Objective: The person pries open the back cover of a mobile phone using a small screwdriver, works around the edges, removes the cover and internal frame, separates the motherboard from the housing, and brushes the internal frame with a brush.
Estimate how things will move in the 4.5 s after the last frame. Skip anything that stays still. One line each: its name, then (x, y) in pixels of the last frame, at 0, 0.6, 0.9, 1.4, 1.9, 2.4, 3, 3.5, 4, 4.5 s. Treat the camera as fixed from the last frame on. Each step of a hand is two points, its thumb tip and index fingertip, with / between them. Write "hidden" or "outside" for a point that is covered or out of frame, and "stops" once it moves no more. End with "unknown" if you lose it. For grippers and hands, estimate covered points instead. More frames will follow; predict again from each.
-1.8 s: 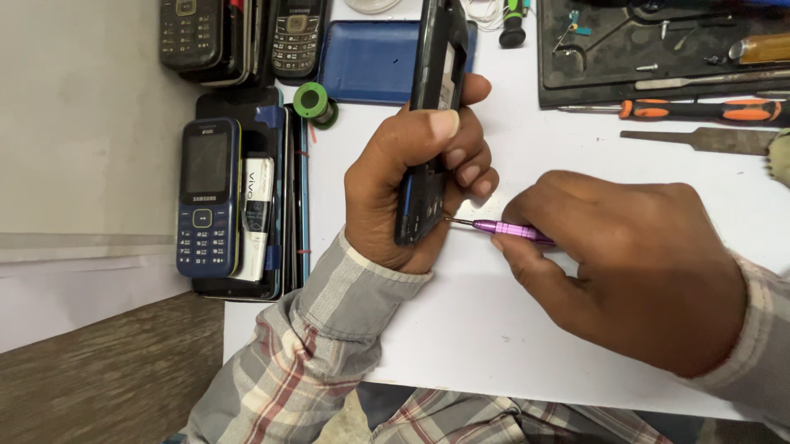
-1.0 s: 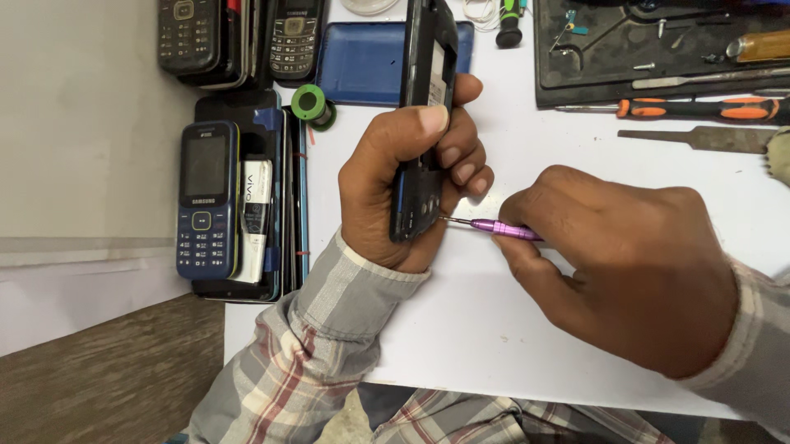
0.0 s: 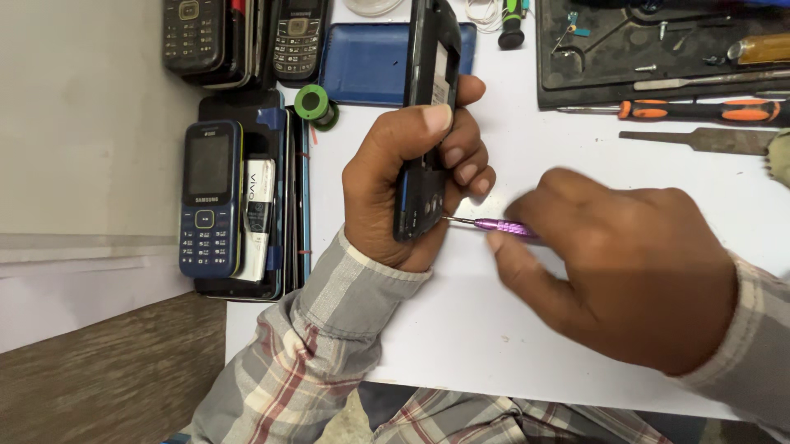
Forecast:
black smartphone: (428, 117) (427, 117) (428, 118) (428, 117) (427, 116) (428, 115) (400, 108) stops
purple precision screwdriver: (516, 228) (520, 228) (497, 225) (529, 229) (522, 226) (493, 222) (557, 229) (549, 225) (554, 223) (608, 217)
left hand: (425, 114)/(481, 92) (426, 115)/(480, 91) (424, 114)/(482, 92) (422, 112)/(480, 92) (423, 111)/(479, 92) (422, 112)/(480, 90) (352, 87)/(466, 76) (362, 80)/(484, 78) (356, 81)/(482, 79) (352, 80)/(474, 81)
right hand: (504, 251)/(528, 232) (504, 246)/(525, 222) (512, 240)/(531, 235) (499, 256)/(525, 197) (508, 239)/(530, 224) (511, 235)/(539, 234) (561, 228)/(604, 199) (574, 246)/(606, 229) (588, 242)/(611, 199) (587, 231)/(654, 175)

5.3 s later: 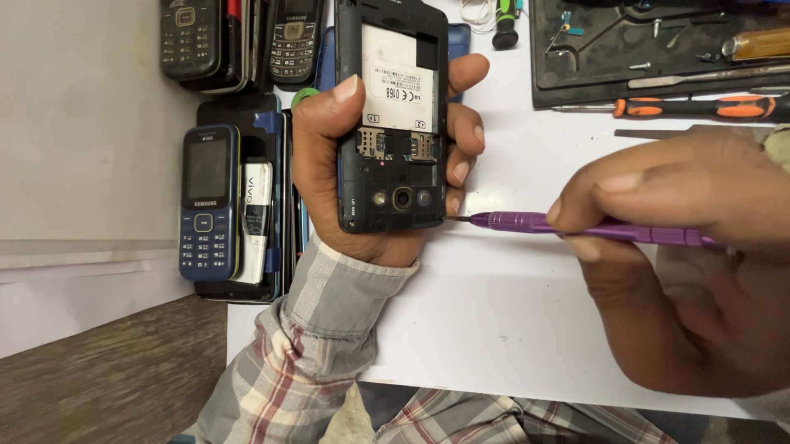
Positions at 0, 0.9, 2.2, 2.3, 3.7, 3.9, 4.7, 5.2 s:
black smartphone: (393, 113) (387, 107) (453, 108) (461, 106) (484, 69) (496, 80) (457, 101) (448, 108)
purple precision screwdriver: (592, 229) (553, 136) hidden hidden hidden hidden (573, 82) (573, 82)
left hand: (336, 87)/(460, 84) (358, 93)/(441, 55) (475, 141)/(454, 34) (453, 113)/(458, 40) (427, 76)/(456, 26) (439, 66)/outside (379, 64)/outside (354, 31)/(380, 10)
right hand: (592, 229)/(640, 183) (560, 144)/(570, 127) (499, 255)/(487, 110) (498, 245)/(489, 109) (594, 129)/(494, 95) (585, 114)/(494, 82) (515, 174)/(484, 101) (567, 79)/(471, 135)

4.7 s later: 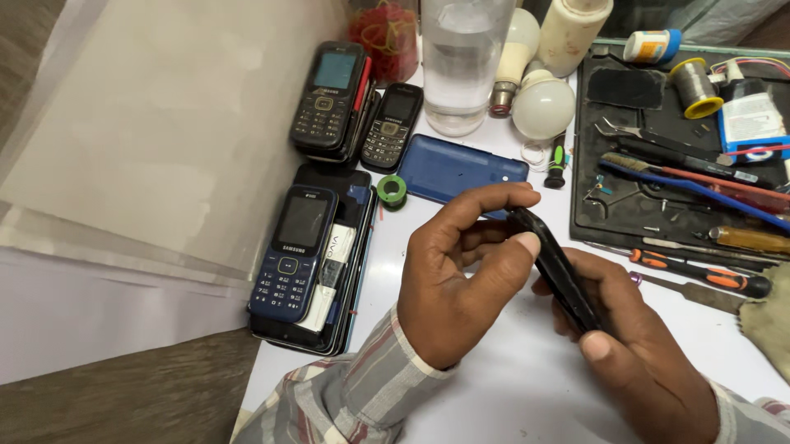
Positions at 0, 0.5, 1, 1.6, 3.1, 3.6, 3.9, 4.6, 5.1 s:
black smartphone: (559, 276) (554, 281) (563, 285) (573, 278) (583, 275) (570, 279) (570, 281) (583, 285) (603, 318)
left hand: (527, 249)/(529, 200) (534, 237)/(539, 218) (531, 255)/(548, 218) (528, 247)/(553, 210) (511, 255)/(543, 192) (512, 245)/(534, 194) (513, 243)/(533, 196) (519, 233)/(544, 188) (542, 251)/(553, 214)
right hand: (595, 342)/(554, 264) (639, 283)/(540, 287) (624, 304)/(539, 274) (661, 255)/(559, 267) (634, 255)/(597, 248) (616, 253)/(587, 255) (615, 256)/(578, 256) (614, 260)/(565, 274) (622, 259)/(543, 313)

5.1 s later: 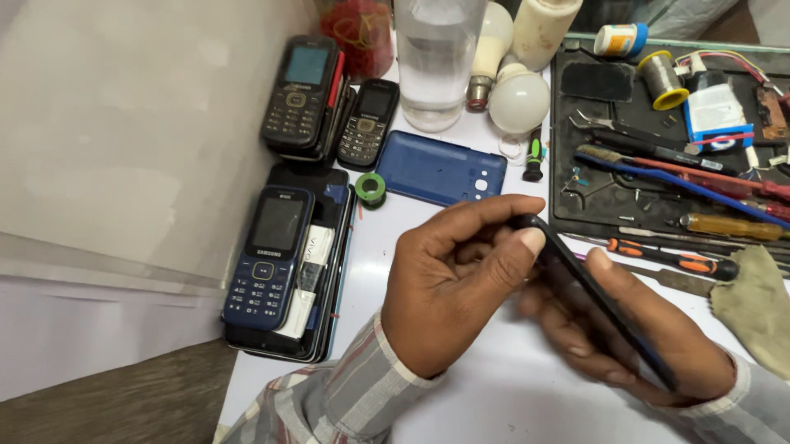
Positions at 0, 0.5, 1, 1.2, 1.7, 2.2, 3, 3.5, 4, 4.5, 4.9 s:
black smartphone: (592, 308) (574, 312) (576, 307) (579, 285) (576, 282) (574, 282) (576, 289) (583, 292) (583, 300) stops
left hand: (532, 245)/(540, 207) (521, 238)/(519, 224) (519, 243)/(523, 216) (532, 253)/(533, 205) (521, 261)/(534, 210) (514, 263)/(532, 209) (511, 228)/(551, 237) (516, 234)/(557, 249) (513, 255)/(550, 224) (513, 283)/(547, 229) (520, 279)/(547, 233)
right hand: (607, 250)/(532, 307) (622, 278)/(513, 316) (631, 308)/(523, 301) (600, 315)/(549, 249) (604, 276)/(585, 250) (614, 279)/(598, 258) (616, 277)/(598, 296) (616, 282)/(583, 271) (614, 281)/(583, 275) (616, 279)/(577, 289) (612, 281)/(577, 284)

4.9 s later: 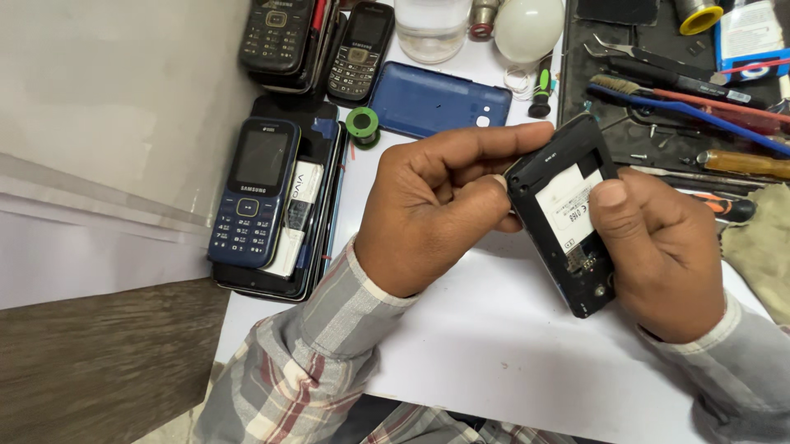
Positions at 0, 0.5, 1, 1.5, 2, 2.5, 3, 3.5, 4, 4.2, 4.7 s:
black smartphone: (570, 216) (562, 218) (569, 213) (584, 197) (596, 212) (572, 197) (591, 254) (571, 253) (560, 245) (559, 234) (572, 240)
left hand: (508, 186)/(539, 136) (501, 183)/(533, 136) (527, 185)/(548, 127) (571, 219)/(555, 87) (586, 208)/(578, 76) (608, 138)/(619, 119) (640, 180)/(639, 215) (604, 165)/(617, 220) (598, 167)/(606, 218) (591, 159)/(600, 213) (614, 173)/(623, 214)
right hand: (606, 194)/(570, 204) (604, 204)/(571, 220) (617, 188)/(560, 209) (636, 163)/(565, 181) (650, 168)/(577, 199) (750, 135)/(717, 111) (716, 183)/(681, 168) (673, 201)/(637, 202) (659, 195)/(635, 189) (670, 179)/(642, 167) (671, 187)/(648, 168)

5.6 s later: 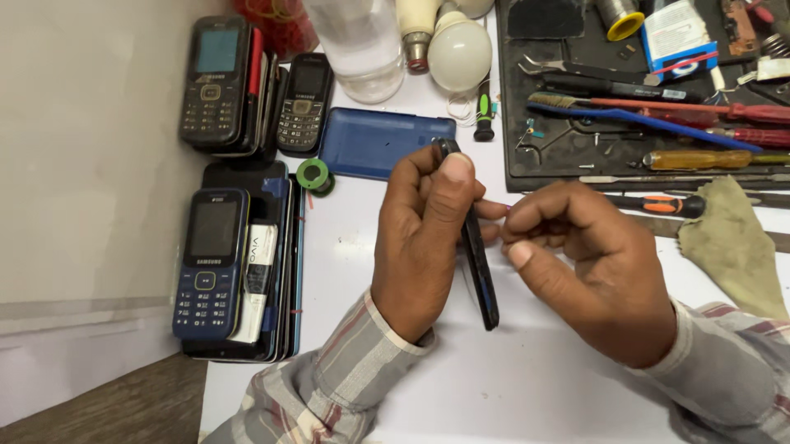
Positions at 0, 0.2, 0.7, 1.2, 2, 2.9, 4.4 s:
black smartphone: (470, 237) (470, 241) (464, 235) (473, 237) (499, 261) (504, 270) (454, 268)
left hand: (452, 164)/(463, 159) (470, 182)/(459, 157) (510, 207)/(461, 162) (524, 214)/(474, 172) (564, 277)/(514, 193) (559, 286)/(524, 211) (445, 180)/(506, 218)
right hand: (521, 254)/(519, 230) (505, 277)/(498, 244) (508, 296)/(494, 276) (516, 300)/(508, 285) (571, 249)/(532, 187) (582, 277)/(506, 207) (538, 243)/(547, 201)

